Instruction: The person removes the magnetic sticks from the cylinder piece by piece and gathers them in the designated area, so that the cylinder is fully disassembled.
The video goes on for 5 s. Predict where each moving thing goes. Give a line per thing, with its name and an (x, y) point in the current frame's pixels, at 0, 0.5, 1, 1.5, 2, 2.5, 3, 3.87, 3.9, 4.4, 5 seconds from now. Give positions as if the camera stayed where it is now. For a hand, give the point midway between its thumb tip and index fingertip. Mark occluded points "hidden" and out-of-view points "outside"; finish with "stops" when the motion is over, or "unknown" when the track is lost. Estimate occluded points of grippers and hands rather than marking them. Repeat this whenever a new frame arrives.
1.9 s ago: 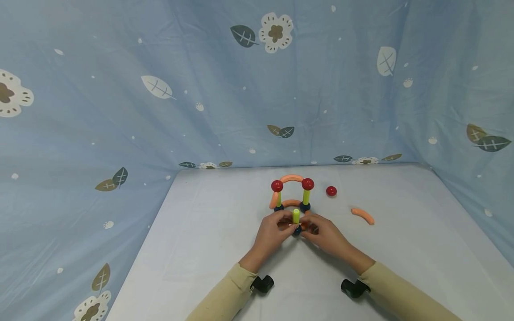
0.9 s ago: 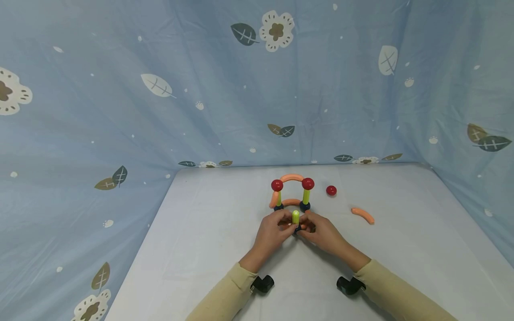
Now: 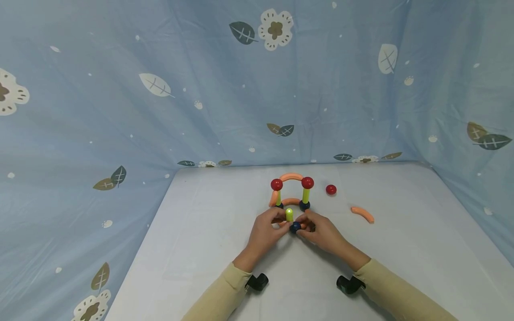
lime green straight magnetic stick: (289, 215) (267, 212) (250, 208) (238, 208) (231, 207) (230, 209) stops
left hand: (289, 223) (267, 217) (250, 213) (236, 207) (227, 208) (225, 212) (225, 213) (227, 211) (227, 211) (240, 212) (260, 212)
right hand: (296, 229) (296, 230) (296, 230) (296, 230) (296, 230) (296, 230) (296, 230) (299, 227) (300, 227) (306, 225) (307, 223)

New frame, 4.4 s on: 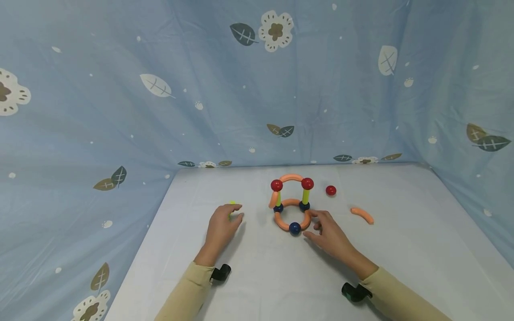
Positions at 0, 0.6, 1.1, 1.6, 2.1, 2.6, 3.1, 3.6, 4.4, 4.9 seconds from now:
orange curved magnetic stick: (273, 200) (273, 200) (273, 200) (273, 203) (274, 208) (274, 209) (274, 209) (277, 213) (285, 219) (293, 220)
orange curved magnetic stick: (292, 177) (292, 177) (292, 177) (289, 178) (284, 180) (283, 180) (284, 180) (279, 183) (272, 189) (272, 193)
red magnetic ball: (276, 185) (276, 185) (276, 185) (276, 188) (273, 192) (273, 193) (273, 194) (272, 198) (276, 205) (281, 209)
left hand: (240, 212) (260, 213) (272, 209) (272, 211) (270, 215) (271, 214) (272, 215) (271, 221) (274, 228) (276, 232)

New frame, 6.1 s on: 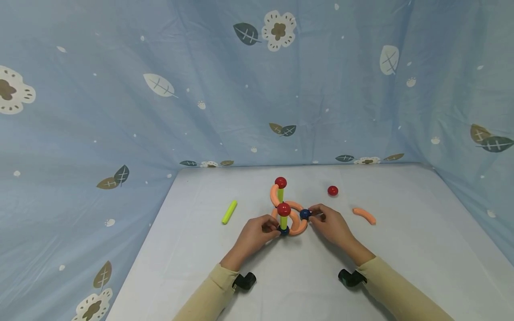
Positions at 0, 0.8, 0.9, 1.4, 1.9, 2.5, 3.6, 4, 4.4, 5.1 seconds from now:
orange curved magnetic stick: (295, 220) (295, 220) (295, 220) (295, 220) (295, 220) (295, 218) (299, 217) (314, 217) (331, 215) (347, 212)
left hand: (278, 232) (266, 216) (264, 213) (264, 205) (274, 203) (284, 211) stops
right hand: (309, 216) (308, 219) (307, 219) (304, 220) (299, 219) (291, 219) (293, 218) (309, 218) (328, 218) (346, 214)

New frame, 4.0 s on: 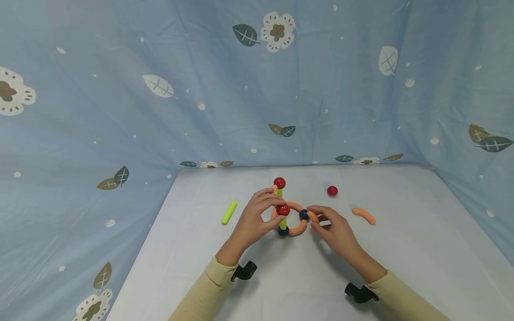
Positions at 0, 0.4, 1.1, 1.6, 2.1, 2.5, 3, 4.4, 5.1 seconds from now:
orange curved magnetic stick: (313, 218) (330, 215) (347, 213) (348, 213) (349, 213) (349, 213) (348, 213) (352, 214) (352, 214)
left hand: (284, 212) (283, 212) (283, 213) (283, 213) (283, 213) (283, 213) (284, 212) (274, 200) (276, 203)
right hand: (309, 218) (328, 218) (346, 214) (348, 215) (349, 215) (348, 215) (348, 212) (302, 215) (281, 213)

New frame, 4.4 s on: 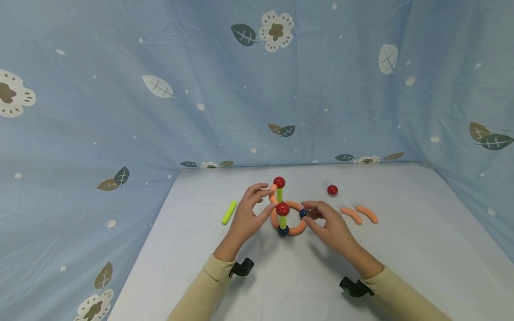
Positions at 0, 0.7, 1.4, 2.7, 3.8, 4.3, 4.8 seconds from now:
left hand: (274, 200) (276, 202) (276, 204) (274, 205) (268, 196) (266, 195) (269, 187)
right hand: (302, 214) (281, 213) stops

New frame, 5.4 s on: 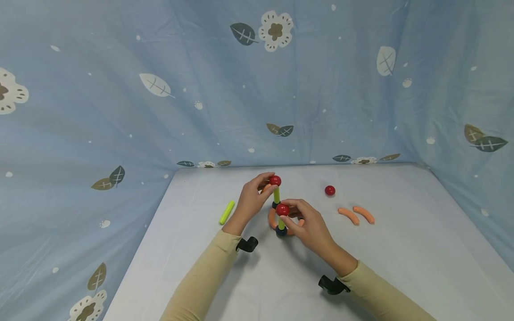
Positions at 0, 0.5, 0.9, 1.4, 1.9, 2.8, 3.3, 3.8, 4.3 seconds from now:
left hand: (274, 181) (274, 180) (275, 181) (272, 181) (264, 188) (258, 205) (275, 221) (281, 223) (281, 223)

